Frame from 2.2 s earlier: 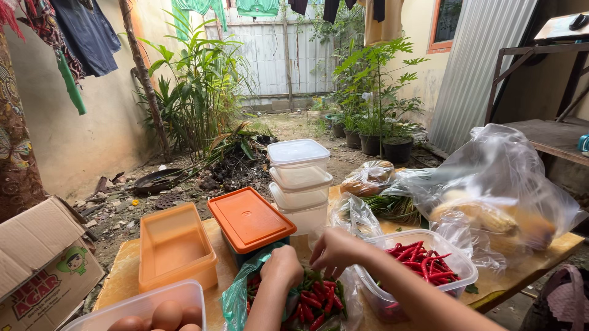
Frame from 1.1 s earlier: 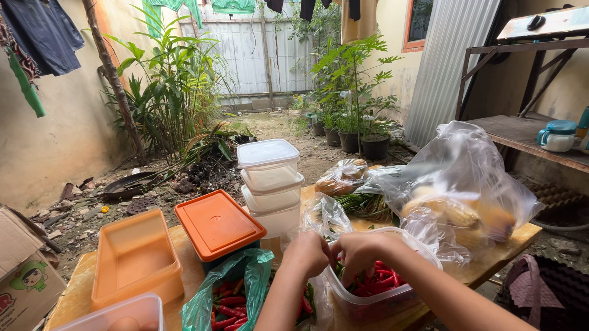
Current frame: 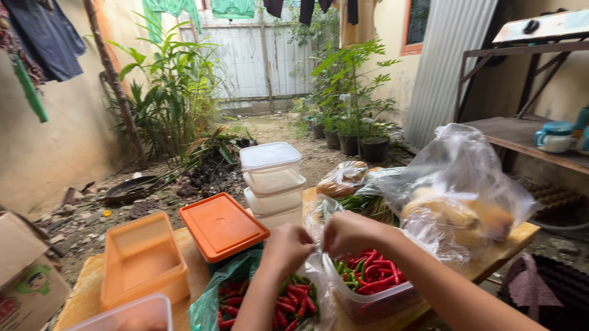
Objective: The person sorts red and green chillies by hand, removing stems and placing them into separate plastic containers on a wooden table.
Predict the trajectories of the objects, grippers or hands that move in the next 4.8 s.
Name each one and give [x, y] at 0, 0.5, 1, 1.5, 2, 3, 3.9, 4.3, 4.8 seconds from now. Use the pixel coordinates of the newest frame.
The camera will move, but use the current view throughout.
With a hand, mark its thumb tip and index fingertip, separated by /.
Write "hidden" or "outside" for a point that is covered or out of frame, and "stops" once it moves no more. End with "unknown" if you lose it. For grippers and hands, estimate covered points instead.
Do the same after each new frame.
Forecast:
left hand: [312, 248]/[312, 245] [350, 287]/[343, 264] [311, 258]/[296, 251] [359, 284]/[355, 262] [357, 277]/[349, 260] [320, 252]/[311, 249] [337, 252]/[335, 246] [348, 258]/[340, 245] [352, 267]/[340, 254]
right hand: [334, 256]/[326, 252] [367, 264]/[363, 261] [334, 248]/[330, 246] [365, 278]/[370, 260] [370, 276]/[372, 270] [333, 243]/[343, 251] [372, 280]/[369, 277] [375, 260]/[365, 258] [360, 269]/[365, 257]

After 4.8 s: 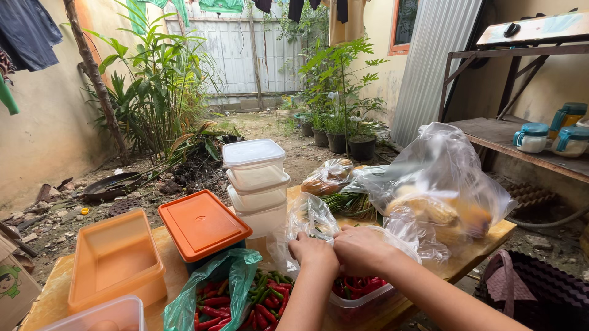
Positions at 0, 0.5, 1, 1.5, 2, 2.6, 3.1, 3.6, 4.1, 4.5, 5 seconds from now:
clear plastic tub of red chillies: [363, 281] [363, 281] [363, 281] [363, 281] [363, 281] [363, 281] [363, 281] [363, 281] [364, 269] [364, 270] [363, 274]
left hand: [331, 268]/[320, 255] [335, 273]/[316, 260] [334, 279]/[320, 264] [334, 267]/[318, 256] [291, 256]/[283, 253] [292, 247]/[289, 243] [303, 255]/[304, 251] [290, 239]/[292, 237] [306, 256]/[310, 252] [305, 254]/[309, 249] [297, 248]/[303, 245]
right hand: [339, 270]/[344, 258] [336, 268]/[337, 261] [342, 280]/[335, 265] [344, 278]/[340, 267] [321, 244]/[319, 241] [339, 251]/[338, 251] [337, 264]/[345, 262] [322, 274]/[319, 264] [320, 284]/[317, 272] [320, 276]/[318, 273] [323, 263]/[321, 255]

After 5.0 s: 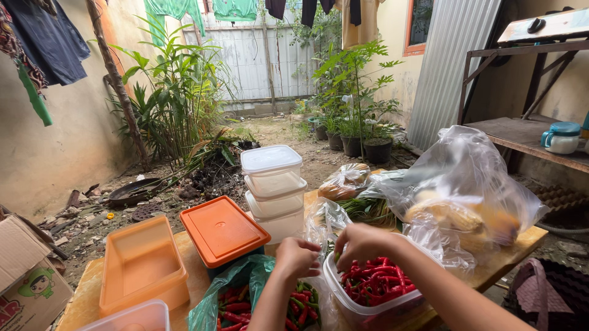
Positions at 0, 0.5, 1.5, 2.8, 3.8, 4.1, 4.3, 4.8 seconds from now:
clear plastic tub of red chillies: [379, 283] [379, 283] [379, 283] [382, 273] [380, 272] [380, 277] [388, 274] [378, 273]
left hand: [315, 254]/[321, 250] [301, 240]/[302, 238] [320, 258]/[309, 237] [320, 259]/[321, 255] [329, 259]/[321, 257] [327, 242]/[320, 254] [303, 220]/[298, 230] [338, 261]/[327, 264]
right hand: [343, 269]/[340, 261] [337, 263]/[341, 252] [317, 255]/[317, 257] [335, 279]/[334, 272] [356, 289]/[358, 272] [351, 275]/[369, 262] [310, 263]/[322, 257] [368, 281]/[367, 275]

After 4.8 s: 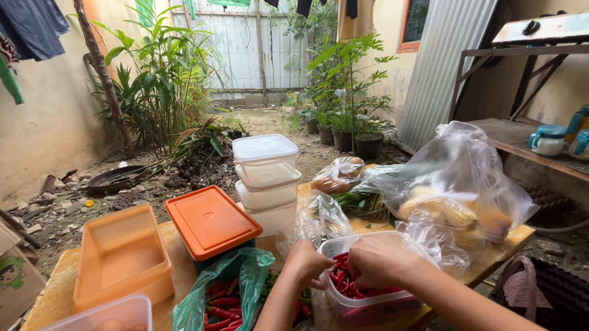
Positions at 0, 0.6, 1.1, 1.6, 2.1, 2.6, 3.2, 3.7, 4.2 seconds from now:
clear plastic tub of red chillies: [375, 276] [374, 280] [380, 276] [378, 273] [376, 274] [388, 271] [385, 280] [388, 281] [382, 273]
left hand: [334, 262]/[321, 265] [321, 248]/[319, 250] [314, 249]/[313, 247] [320, 257]/[314, 249] [320, 257]/[314, 249] [292, 227]/[292, 230] [331, 275]/[323, 265] [332, 277]/[324, 266] [329, 266]/[322, 262]
right hand: [364, 284]/[363, 278] [332, 254]/[342, 245] [357, 266]/[360, 261] [347, 277]/[347, 269] [349, 271]/[352, 264] [299, 269]/[303, 263] [418, 265]/[423, 262] [396, 226]/[391, 216] [334, 274]/[336, 270]

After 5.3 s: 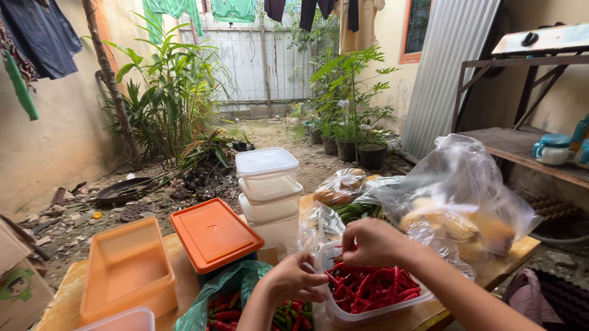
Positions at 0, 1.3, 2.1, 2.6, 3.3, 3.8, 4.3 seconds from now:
clear plastic tub of red chillies: [375, 285] [375, 284] [379, 273] [372, 289] [378, 278] [380, 280] [368, 281]
left hand: [325, 277]/[320, 270] [331, 274]/[320, 261] [334, 266]/[324, 257] [322, 264]/[321, 266] [333, 272]/[322, 264] [332, 276]/[320, 258] [318, 262]/[313, 265]
right hand: [346, 260]/[351, 256] [354, 274]/[337, 278] [338, 261]/[345, 261] [334, 259]/[334, 257] [333, 270]/[340, 267] [330, 273]/[332, 271] [330, 244]/[332, 241]

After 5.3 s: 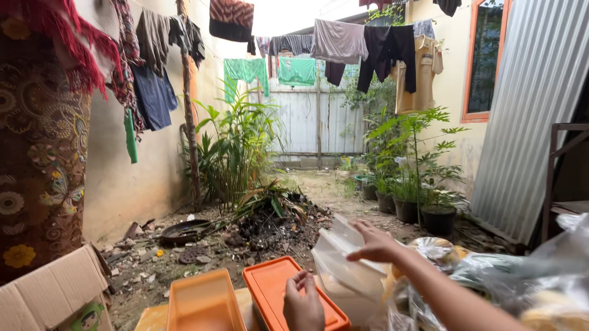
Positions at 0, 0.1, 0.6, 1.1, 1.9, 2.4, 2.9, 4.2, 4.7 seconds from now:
clear plastic tub of red chillies: hidden hidden [449, 329] [449, 329] [449, 329] [449, 329] [449, 329] outside outside
white translucent container lid: [348, 246] [347, 248] [345, 241] [345, 241] [340, 243] [337, 246] [343, 241] outside outside
empty clear plastic container: [361, 243] [373, 240] [376, 238] [382, 248] [378, 251] stops
empty clear plastic container: [345, 271] [345, 271] [343, 260] [345, 263] [339, 266] [337, 269] [333, 269] stops
left hand: [308, 271]/[306, 274] [311, 271]/[309, 271] [332, 259]/[328, 259] [340, 263]/[335, 262] [307, 256]/[311, 257] [283, 258]/[294, 265] [314, 252]/[315, 253] outside outside
right hand: [345, 259]/[347, 222] [340, 260]/[344, 227] [376, 212]/[389, 199] [401, 249]/[401, 221] [343, 261]/[337, 244] [334, 249]/[345, 247] [338, 228]/[352, 227] outside/[505, 324] [478, 313]/[476, 324]

